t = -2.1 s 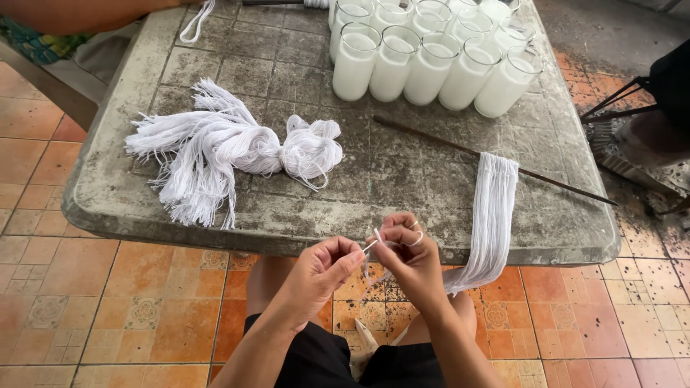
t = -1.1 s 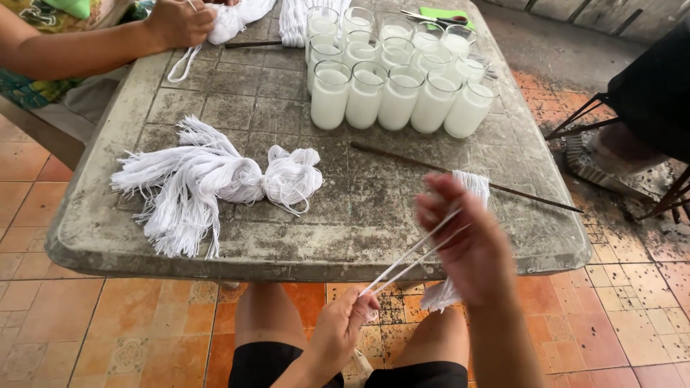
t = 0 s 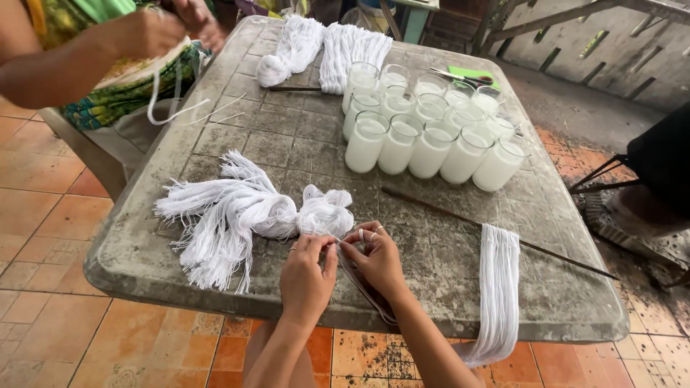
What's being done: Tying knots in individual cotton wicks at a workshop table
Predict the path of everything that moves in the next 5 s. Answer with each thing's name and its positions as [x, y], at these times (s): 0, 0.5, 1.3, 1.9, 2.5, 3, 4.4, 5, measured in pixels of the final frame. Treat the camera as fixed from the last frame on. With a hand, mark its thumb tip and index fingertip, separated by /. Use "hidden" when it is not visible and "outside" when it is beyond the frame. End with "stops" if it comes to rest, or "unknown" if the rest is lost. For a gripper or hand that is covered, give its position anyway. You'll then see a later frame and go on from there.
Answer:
small bunch of knotted white wicks: [364, 287] [368, 294] [340, 302] [340, 303] [441, 328] [475, 386] [393, 299] [360, 270]
single white cotton wick: hidden hidden [348, 235] [344, 240] [455, 266] outside [426, 287] [408, 285]
left hand: [334, 248]/[331, 246] [357, 234]/[359, 198] [348, 245]/[340, 237] [343, 245]/[343, 236] [330, 231]/[328, 228] [430, 350]/[439, 306] [320, 283]/[311, 285] [288, 264]/[276, 265]
right hand: [340, 247]/[344, 244] [344, 246]/[348, 246] [347, 238]/[348, 240] [349, 239]/[351, 241] [585, 316]/[576, 310] outside/[506, 380] [335, 280]/[341, 277] [338, 280]/[345, 278]

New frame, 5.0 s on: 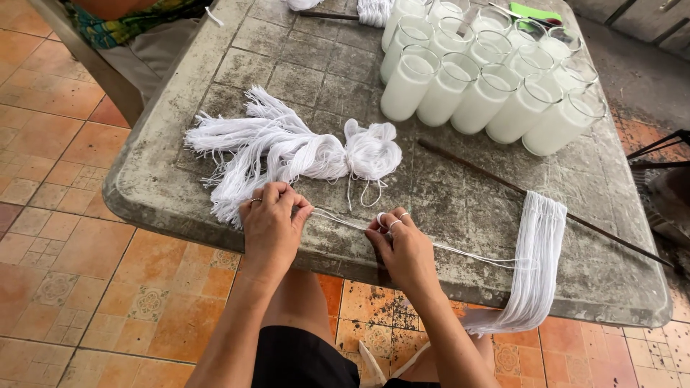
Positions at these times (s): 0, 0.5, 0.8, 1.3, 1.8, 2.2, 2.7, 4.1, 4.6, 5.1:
small bunch of knotted white wicks: [390, 224] [396, 225] [436, 281] [477, 348] [600, 338] [569, 339] [472, 320] [460, 309] [452, 316] [446, 316]
single white cotton wick: [442, 246] [450, 248] [483, 272] [466, 306] [476, 269] [477, 291] [421, 321] [441, 291] [443, 298] [433, 293]
left hand: [313, 210]/[301, 210] [320, 217]/[309, 216] [372, 265]/[361, 249] [469, 347]/[473, 299] [351, 264]/[353, 260] [340, 256]/[338, 250] [437, 309]/[437, 298] [449, 324]/[433, 323] [438, 298]/[439, 293] [430, 295]/[422, 299]
right hand: [365, 232]/[373, 231] [369, 233]/[377, 233] [408, 277]/[407, 265] [457, 293]/[463, 280] [605, 281]/[609, 286] [658, 310]/[648, 312] [431, 317]/[425, 302] [444, 287]/[447, 286] [443, 304]/[443, 300] [441, 293]/[438, 298]

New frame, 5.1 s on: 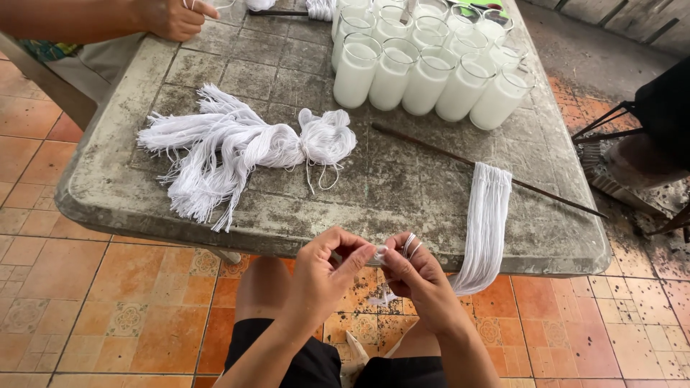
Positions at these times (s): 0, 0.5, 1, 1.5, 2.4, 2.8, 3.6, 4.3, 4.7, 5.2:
small bunch of knotted white wicks: [392, 272] [398, 271] [397, 272] [402, 260] [391, 250] [414, 244] [392, 243] [368, 238] [436, 300] [463, 311]
single white cotton wick: hidden hidden hidden hidden hidden hidden hidden [343, 163] [386, 231] hidden
left hand: [374, 252]/[368, 258] [351, 237]/[349, 244] [358, 244]/[356, 253] [364, 262]/[358, 269] [399, 268]/[398, 248] [373, 270]/[377, 276] [310, 255]/[310, 256] [325, 175]/[325, 145] [327, 176]/[324, 143] [322, 181]/[320, 147]
right hand: [388, 253]/[387, 258] [388, 257]/[383, 257] [383, 260]/[376, 250] [372, 260]/[377, 261] [421, 231]/[364, 218] [466, 208]/[412, 194] [494, 184]/[482, 176] [350, 170]/[353, 169] [476, 310]/[473, 305] unknown

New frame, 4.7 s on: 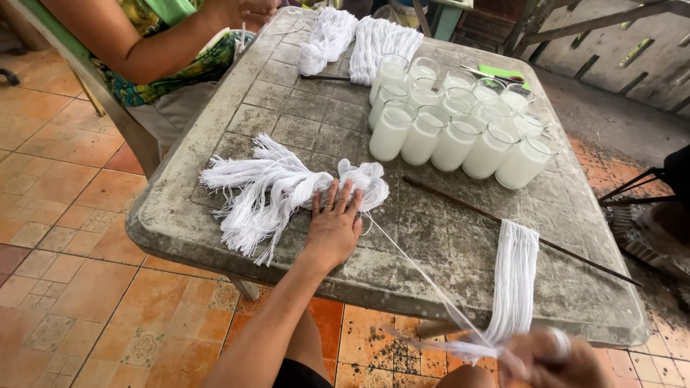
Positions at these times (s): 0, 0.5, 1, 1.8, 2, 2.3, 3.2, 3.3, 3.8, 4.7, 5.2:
small bunch of knotted white wicks: [469, 347] [495, 364] [516, 378] [495, 318] [494, 320] [493, 319] [505, 307] [497, 310] [515, 317] [475, 294] [478, 294]
single white cotton wick: [420, 275] hidden hidden [422, 249] [417, 250] [423, 245] [449, 255] [444, 255] [459, 254] [464, 255] [469, 257]
left hand: [362, 219]/[361, 190] [356, 223]/[356, 192] [422, 275]/[428, 248] [351, 241]/[350, 259] [343, 241]/[339, 252] [365, 226]/[369, 239] [420, 238]/[418, 253] [428, 244]/[426, 259] [399, 244]/[396, 245] [399, 250]/[393, 251] [402, 259]/[395, 254]

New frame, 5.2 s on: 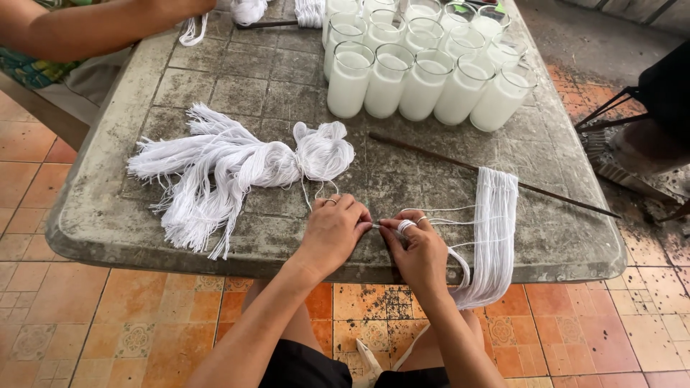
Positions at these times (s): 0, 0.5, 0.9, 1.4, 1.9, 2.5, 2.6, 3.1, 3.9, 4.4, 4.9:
small bunch of knotted white wicks: [455, 257] [418, 252] [411, 291] [453, 282] [534, 297] [428, 276] [408, 270] [375, 282] [417, 276] [408, 306] [401, 296]
single white cotton wick: [444, 218] [455, 235] [463, 245] [439, 283] [446, 252] [397, 325] [382, 307] [371, 290] [396, 273] [392, 278] [378, 279]
left hand: [373, 228]/[366, 224] [373, 241]/[373, 240] [391, 266]/[382, 268] [417, 297]/[424, 273] [321, 259]/[323, 254] [372, 273]/[372, 264] [372, 279]/[374, 270] [373, 296]/[375, 294] [399, 315]/[393, 305] [380, 285]/[387, 279] [369, 275]/[368, 283]
right hand: [381, 230]/[381, 222] [382, 259]/[381, 254] [391, 273]/[387, 271] [427, 270]/[432, 259] [573, 246]/[580, 253] [396, 293]/[396, 264] [374, 284]/[375, 271] [366, 288]/[360, 285] [394, 275]/[399, 274] [394, 283]/[396, 282] [391, 279]/[388, 284]

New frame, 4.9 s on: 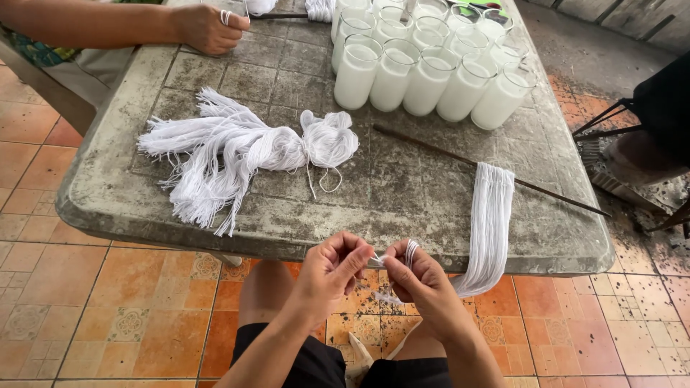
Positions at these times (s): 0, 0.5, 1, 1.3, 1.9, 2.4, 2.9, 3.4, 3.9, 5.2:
small bunch of knotted white wicks: [399, 275] [408, 289] [403, 276] [405, 277] [403, 273] [408, 259] [391, 263] [427, 258] [365, 179] [506, 355]
left hand: [369, 252]/[368, 261] [365, 245]/[363, 258] [365, 254]/[359, 259] [356, 244]/[351, 247] [368, 260]/[367, 255] [376, 269]/[368, 259] [380, 257]/[365, 252] [376, 289]/[379, 305] [327, 172]/[328, 155] [424, 252]/[446, 230]
right hand: [390, 259]/[386, 265] [388, 267]/[385, 265] [384, 261]/[379, 257] [380, 262]/[374, 259] [375, 267]/[374, 257] [379, 256]/[383, 260] [383, 270]/[385, 278] [474, 206]/[454, 189] [333, 180]/[345, 174] [473, 319]/[497, 319]

